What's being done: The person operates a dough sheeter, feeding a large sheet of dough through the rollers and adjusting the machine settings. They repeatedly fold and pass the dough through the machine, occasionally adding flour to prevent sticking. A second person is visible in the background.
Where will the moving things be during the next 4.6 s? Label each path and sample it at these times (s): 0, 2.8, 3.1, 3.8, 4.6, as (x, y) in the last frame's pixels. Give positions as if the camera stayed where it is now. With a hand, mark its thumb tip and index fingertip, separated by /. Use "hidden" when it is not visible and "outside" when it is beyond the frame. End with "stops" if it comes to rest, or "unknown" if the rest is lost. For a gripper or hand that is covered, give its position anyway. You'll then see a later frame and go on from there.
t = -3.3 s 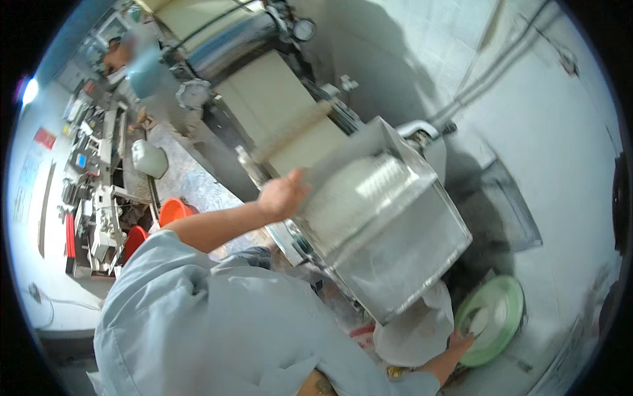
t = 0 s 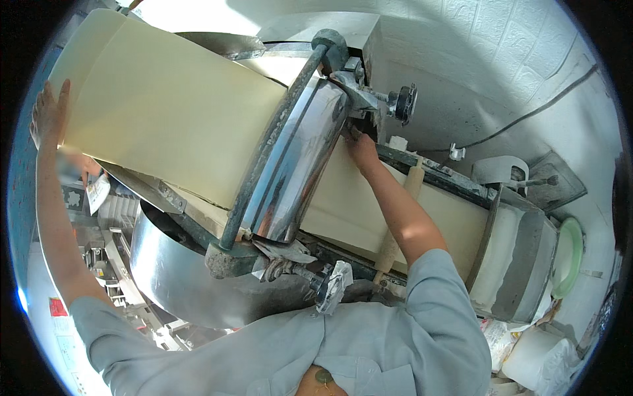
large roll of dough sheet: (84, 77) hidden hidden (77, 118) (77, 118)
plastic-wrapped adjustment handwheel: (334, 287) (334, 287) (337, 283) (347, 293) (359, 306)
right hand: (354, 136)/(355, 130) (353, 242)/(346, 240) (341, 280)/(347, 249) (294, 274)/(315, 246) (306, 287)/(325, 263)

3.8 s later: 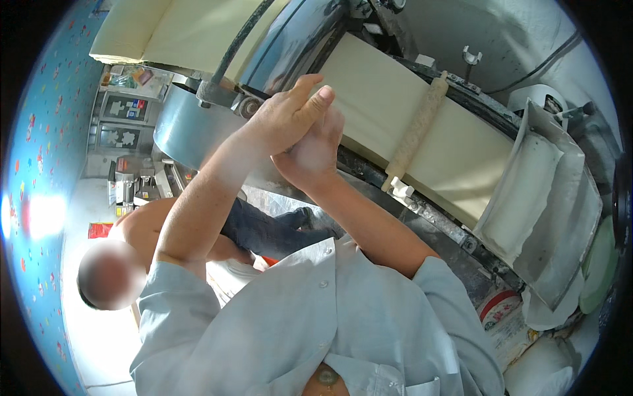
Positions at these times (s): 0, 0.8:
left hand: (325, 88)/(318, 80) (288, 95)/(290, 83)

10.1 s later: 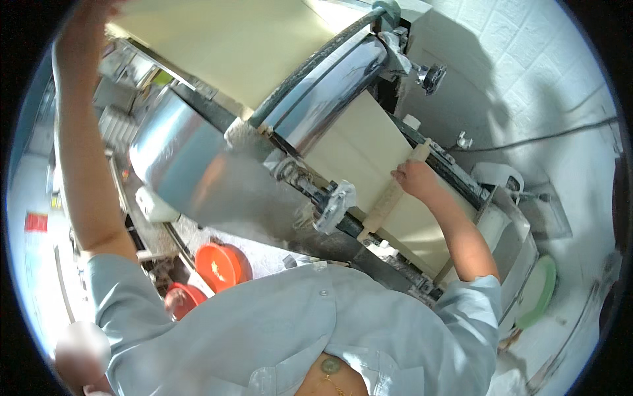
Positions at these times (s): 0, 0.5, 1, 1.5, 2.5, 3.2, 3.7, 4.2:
left hand: outside (345, 190)/(336, 188) (350, 195)/(348, 200) (363, 223)/(362, 222) unknown
right hand: (393, 172)/(399, 174) (381, 119)/(384, 116) (391, 127)/(391, 127) (380, 128)/(380, 131) unknown

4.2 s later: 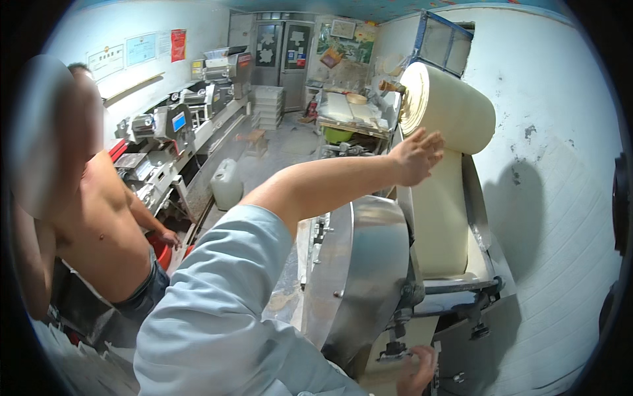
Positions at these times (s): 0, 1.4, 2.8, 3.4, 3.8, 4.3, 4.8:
left hand: (430, 174)/(441, 153) (451, 134)/(457, 102) (457, 128)/(458, 94) (460, 149)/(472, 119) (454, 136)/(461, 104) (464, 142)/(473, 113) (457, 122)/(461, 94)
right hand: (414, 358)/(417, 350) (412, 346)/(404, 347) (410, 351)/(403, 351) (411, 344)/(407, 341) (410, 345)/(407, 340) (409, 351)/(404, 347) (412, 345)/(404, 350)

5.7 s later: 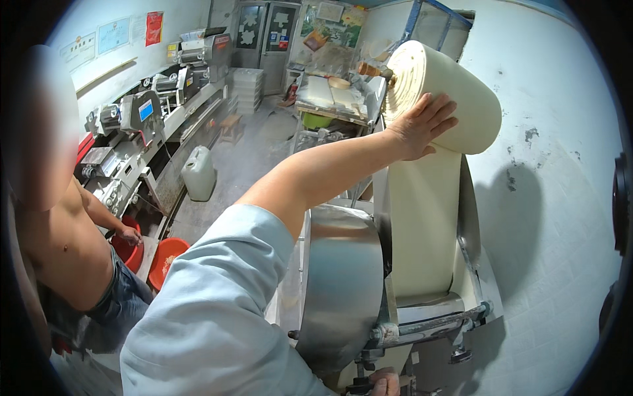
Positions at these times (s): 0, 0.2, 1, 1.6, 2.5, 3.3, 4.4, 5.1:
left hand: (435, 150)/(453, 119) (446, 144)/(462, 113) (447, 135)/(460, 100) (465, 101)/(463, 65) (448, 168)/(456, 135) (470, 117)/(468, 78) (447, 187)/(458, 160) (436, 194)/(447, 171)

